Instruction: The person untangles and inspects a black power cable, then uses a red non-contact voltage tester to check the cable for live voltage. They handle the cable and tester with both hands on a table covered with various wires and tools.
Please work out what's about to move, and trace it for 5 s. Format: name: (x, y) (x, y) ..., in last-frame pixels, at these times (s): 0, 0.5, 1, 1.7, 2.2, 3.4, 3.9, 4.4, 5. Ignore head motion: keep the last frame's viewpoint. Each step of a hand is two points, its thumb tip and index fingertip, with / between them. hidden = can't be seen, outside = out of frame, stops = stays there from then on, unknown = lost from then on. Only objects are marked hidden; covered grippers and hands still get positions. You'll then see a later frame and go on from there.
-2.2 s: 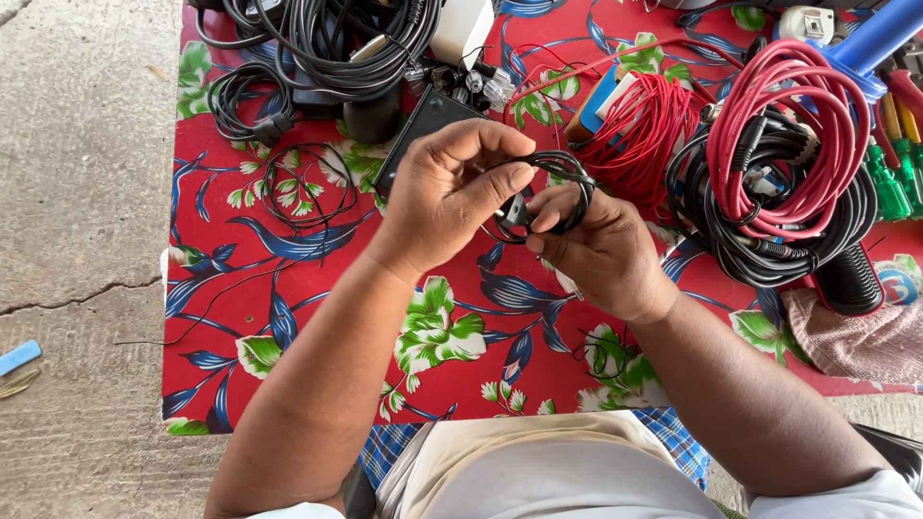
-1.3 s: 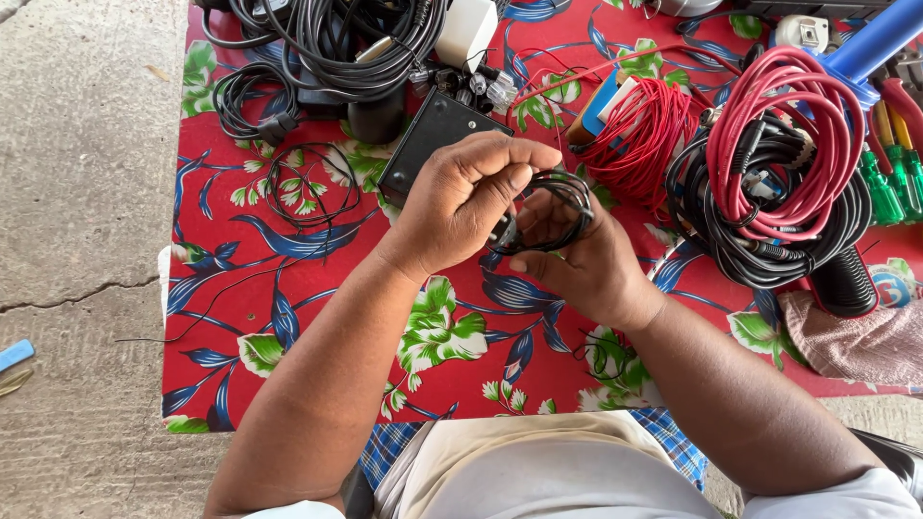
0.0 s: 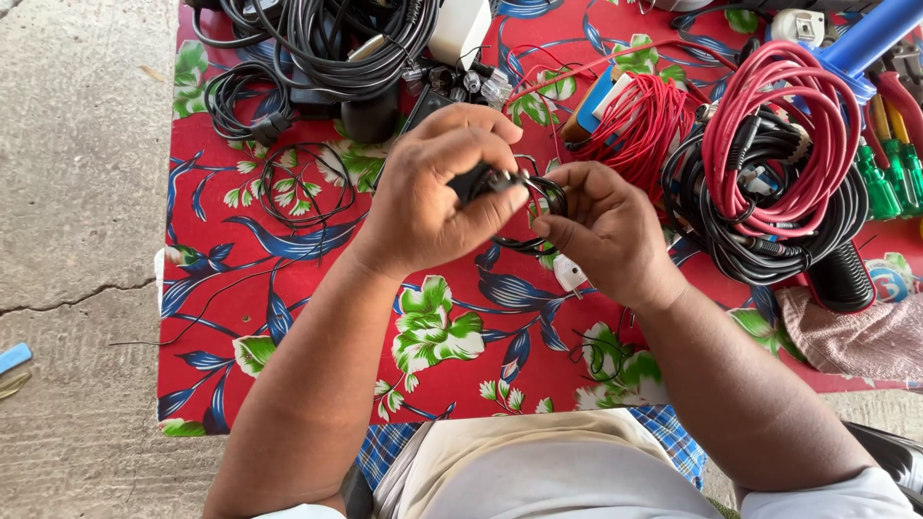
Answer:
coiled black power cable with plug: (522, 209) (517, 188) (537, 232) (542, 223) (546, 219) (520, 214) (474, 162) (475, 152) (482, 168)
black metal box unit: (430, 115) (430, 115) (430, 115) (430, 115) (430, 115) (430, 115) (453, 164) (445, 154) (462, 153)
left hand: (524, 191)/(505, 169) (518, 160)/(504, 125) (552, 214)/(532, 180) (554, 247)/(563, 165) (543, 193)/(568, 166) (498, 221)/(532, 138) (475, 155)/(468, 101) (496, 194)/(434, 116) (478, 229)/(454, 118)
right hand: (542, 222)/(549, 182) (539, 217)/(544, 184) (539, 227)/(552, 151) (546, 223)/(564, 192) (582, 204)/(590, 180) (540, 231)/(530, 228) (562, 206)/(585, 148) (553, 220)/(568, 168) (544, 234)/(560, 188)

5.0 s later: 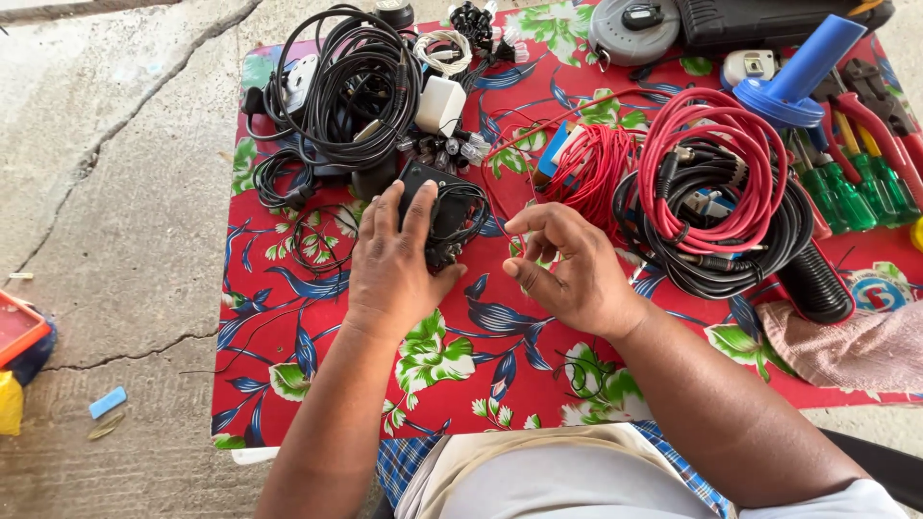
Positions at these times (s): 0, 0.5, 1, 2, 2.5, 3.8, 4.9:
coiled black power cable with plug: (456, 216) (448, 209) (333, 34) (394, 61) stops
black metal box unit: (430, 205) (432, 203) (304, 33) (342, 55) stops
left hand: (462, 268)/(429, 179) (456, 252)/(411, 175) (350, 96)/(264, 16) (397, 119)/(332, 56) (454, 464)/(460, 373) (500, 312)/(480, 281) (407, 213)/(406, 206)
right hand: (505, 265)/(513, 227) (494, 305)/(493, 295) (494, 311)/(494, 301) (492, 315)/(497, 305) (495, 319)/(498, 307) (495, 319)/(505, 311) (512, 280)/(524, 272)

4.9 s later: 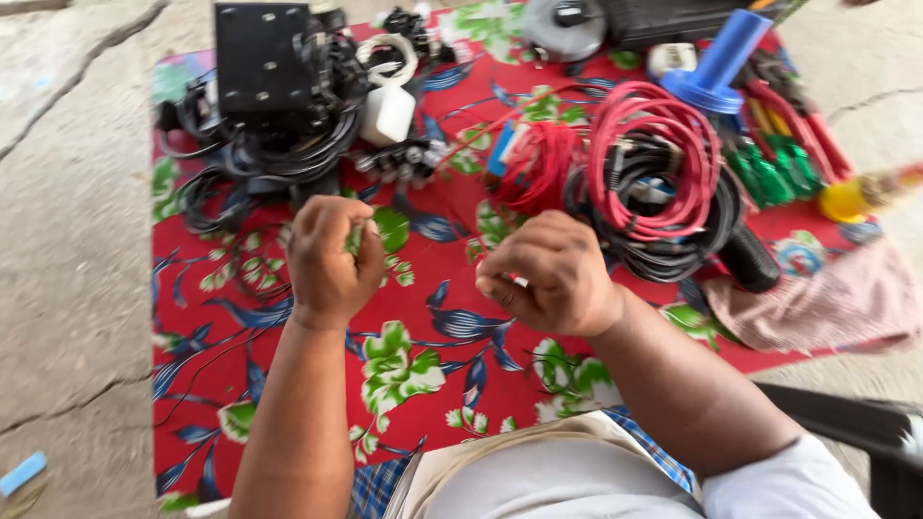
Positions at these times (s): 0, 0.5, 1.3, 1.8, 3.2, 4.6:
bunch of red and black coiled cables: (655, 182) (655, 182) (659, 171) (901, 109) (552, 140) (544, 147)
red hair straightening brush with black cord: (741, 255) (741, 255) (741, 255) (741, 255) (741, 255) (777, 158)
left hand: (364, 224)/(363, 217) (392, 222)/(388, 214) (402, 228)/(397, 217) stops
right hand: (483, 283)/(495, 274) (622, 251)/(655, 197) (631, 246)/(650, 205) (878, 186)/outside (564, 219)/(571, 141) (779, 238)/(819, 161)

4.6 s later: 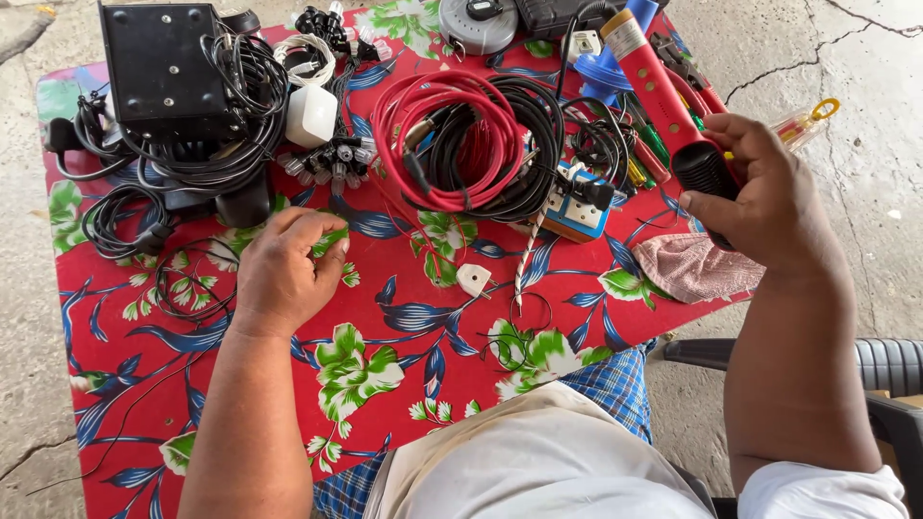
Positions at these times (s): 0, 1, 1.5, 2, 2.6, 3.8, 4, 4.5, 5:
red hair straightening brush with black cord: (675, 127) (413, 217) (332, 309) (335, 307) (398, 311) (378, 296) stops
left hand: (342, 242)/(339, 227) (174, 307)/(264, 179) (257, 233)/(296, 214) (259, 214)/(299, 204) (337, 228)/(294, 207) (392, 299)/(365, 271) (398, 303)/(353, 253) (386, 291)/(353, 257) (387, 286)/(353, 263)
right hand: (688, 199)/(709, 126) (528, 321)/(497, 240) (400, 349)/(385, 268) (412, 258)/(396, 219) (354, 350)/(340, 263) (407, 241)/(403, 218) (394, 255)/(395, 241) (390, 268)/(387, 252) (387, 261)/(381, 255)

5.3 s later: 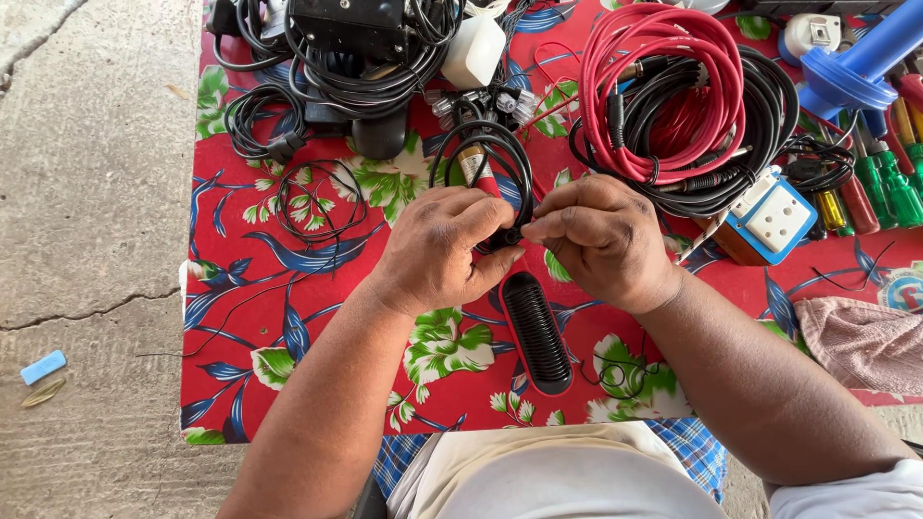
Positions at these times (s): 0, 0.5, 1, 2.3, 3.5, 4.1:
left hand: (523, 254)/(506, 223) (520, 241)/(511, 219) (519, 231)/(513, 226) (507, 238)/(503, 231) (519, 253)/(502, 235) (520, 254)/(508, 232)
right hand: (543, 231)/(532, 233) (529, 242)/(537, 229) (532, 238)/(543, 224) (545, 248)/(536, 235) (541, 251)/(544, 237) (532, 255)/(537, 237)

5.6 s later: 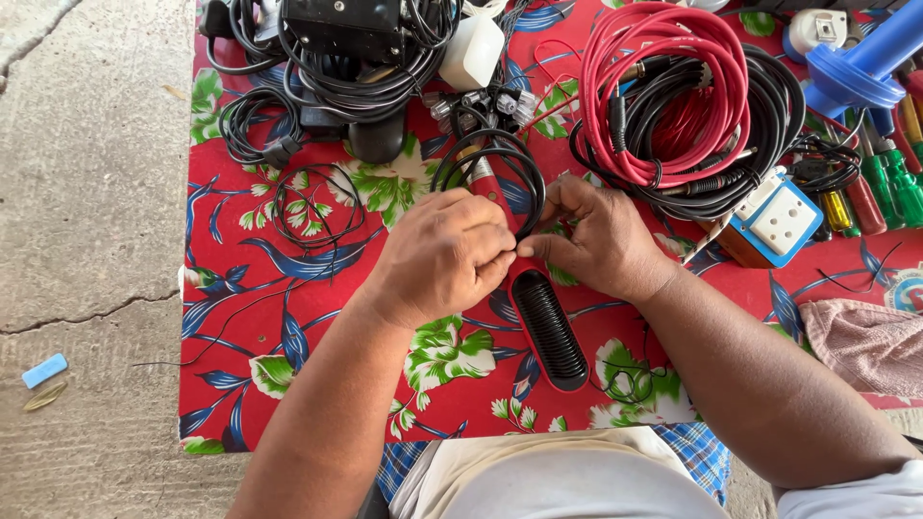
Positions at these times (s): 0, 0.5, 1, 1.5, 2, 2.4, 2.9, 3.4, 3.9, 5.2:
left hand: (513, 254)/(506, 249) (506, 220)/(504, 213) (491, 233)/(499, 213) (481, 238)/(496, 216) (487, 225)/(493, 210) (487, 247)/(493, 237) (501, 270)/(492, 236) (502, 264)/(495, 236) (487, 247)/(496, 237) (507, 273)/(504, 242)
right hand: (521, 256)/(547, 215) (524, 245)/(548, 222) (523, 251)/(546, 234) (512, 273)/(516, 257) (527, 266)/(525, 257) (516, 293)/(523, 254) (531, 259)/(536, 246) (520, 262)/(527, 253) (519, 260)/(531, 248) (523, 233)/(539, 197)

